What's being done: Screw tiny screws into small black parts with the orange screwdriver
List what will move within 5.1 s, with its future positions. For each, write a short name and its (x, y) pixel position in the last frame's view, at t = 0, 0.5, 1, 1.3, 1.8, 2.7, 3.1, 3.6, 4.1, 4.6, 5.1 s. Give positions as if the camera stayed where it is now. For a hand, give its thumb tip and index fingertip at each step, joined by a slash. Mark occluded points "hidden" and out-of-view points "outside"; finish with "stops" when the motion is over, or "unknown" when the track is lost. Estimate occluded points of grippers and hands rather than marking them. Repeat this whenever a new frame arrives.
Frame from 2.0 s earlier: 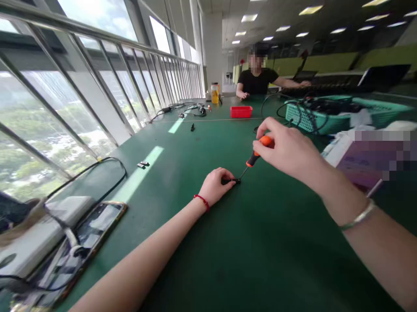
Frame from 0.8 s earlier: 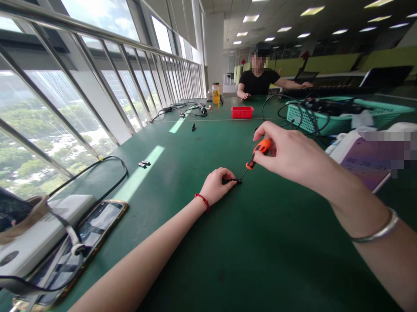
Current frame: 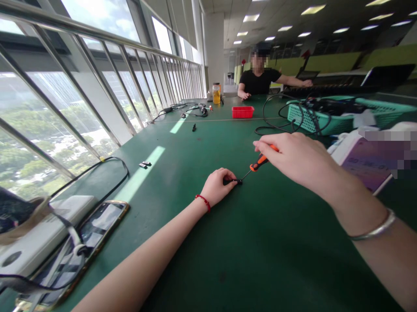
right hand: (259, 144)/(262, 155) (260, 151)/(258, 143) (257, 150)/(260, 149) (258, 155)/(257, 140) (253, 148)/(260, 152) (256, 148)/(258, 149) (255, 150)/(257, 144) (248, 152)/(258, 146) (253, 143)/(261, 155) (253, 151)/(256, 146) (255, 141)/(262, 154)

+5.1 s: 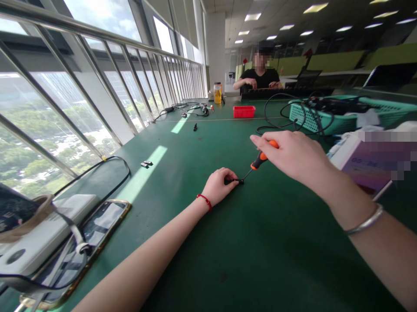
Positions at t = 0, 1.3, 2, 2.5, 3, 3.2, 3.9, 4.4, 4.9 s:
right hand: (256, 140)/(264, 154) (250, 147)/(259, 146) (251, 149)/(256, 153) (257, 140)/(263, 154) (255, 151)/(254, 141) (252, 145)/(257, 150) (250, 145)/(257, 152) (255, 141)/(256, 151) (259, 144)/(257, 144)

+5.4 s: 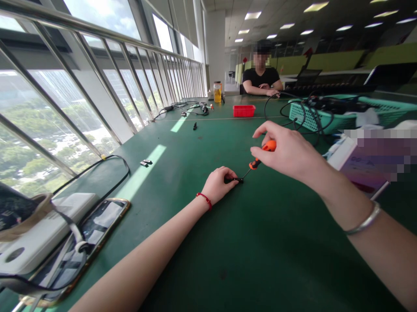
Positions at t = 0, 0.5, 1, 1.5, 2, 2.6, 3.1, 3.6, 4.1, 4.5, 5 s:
right hand: (253, 149)/(255, 142) (250, 144)/(258, 144) (255, 142)/(260, 152) (257, 145)/(256, 138) (252, 146)/(257, 147) (257, 144)/(257, 140) (253, 145)/(257, 141) (253, 144)/(261, 155) (255, 148)/(257, 142) (253, 145)/(259, 154) (249, 148)/(254, 156)

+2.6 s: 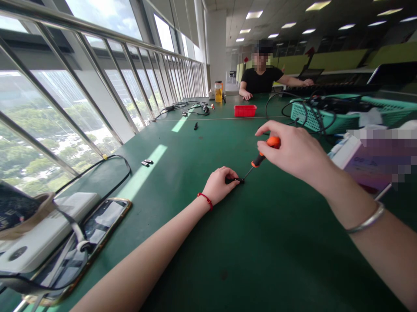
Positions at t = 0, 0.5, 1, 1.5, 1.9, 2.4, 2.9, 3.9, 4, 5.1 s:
orange and black screwdriver: (260, 159) (260, 158) (260, 159) (259, 158) (258, 158) (252, 161) (251, 160) (248, 161) (247, 158) (251, 160)
right hand: (259, 144)/(258, 140) (254, 145)/(259, 141) (255, 144)/(262, 155) (257, 148)/(259, 142) (255, 145)/(260, 154) (251, 148)/(255, 156) (250, 149)/(253, 157) (245, 154)/(246, 144) (245, 156)/(246, 139) (248, 148)/(252, 148)

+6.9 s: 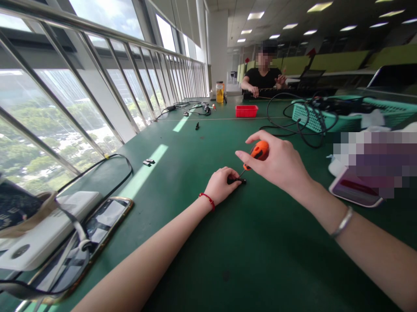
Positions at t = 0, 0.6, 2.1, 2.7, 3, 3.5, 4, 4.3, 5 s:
orange and black screwdriver: (251, 160) (251, 161) (250, 158) (251, 163) (249, 158) (252, 165) (254, 173) stops
right hand: (239, 155)/(248, 148) (243, 156)/(246, 148) (240, 159)/(250, 133) (238, 158)/(246, 150) (241, 160)/(248, 134) (240, 160)/(240, 162) (247, 177)/(249, 177) (247, 183)/(245, 180) (247, 179)/(246, 177)

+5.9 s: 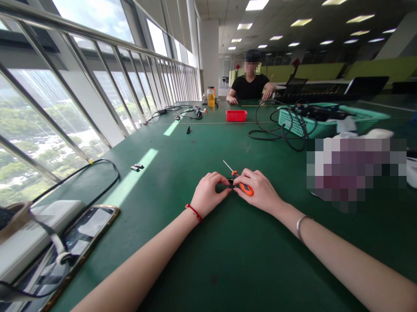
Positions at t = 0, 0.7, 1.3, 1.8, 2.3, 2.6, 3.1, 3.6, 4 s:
orange and black screwdriver: (239, 179) (249, 172) (246, 174) (247, 174) (246, 174) (247, 175) (246, 175) (246, 175) (247, 171)
small black plastic part: (231, 184) (232, 182) (144, 176) (146, 180) (147, 179) (147, 179) (147, 179) (172, 181) (229, 185)
left hand: (229, 190)/(228, 188) (231, 187)/(231, 188) (149, 179)/(144, 180) (142, 178)/(139, 180) (146, 180)/(140, 181) (146, 180)/(140, 182) (147, 180)/(141, 181) (171, 181)/(170, 182) (227, 184)/(229, 185)
right hand: (238, 189)/(235, 187) (246, 175)/(243, 176) (245, 179)/(241, 179) (245, 179)/(241, 180) (245, 179)/(241, 180) (245, 180)/(241, 180) (245, 180)/(241, 180) (244, 180)/(240, 180) (246, 181)/(242, 173)

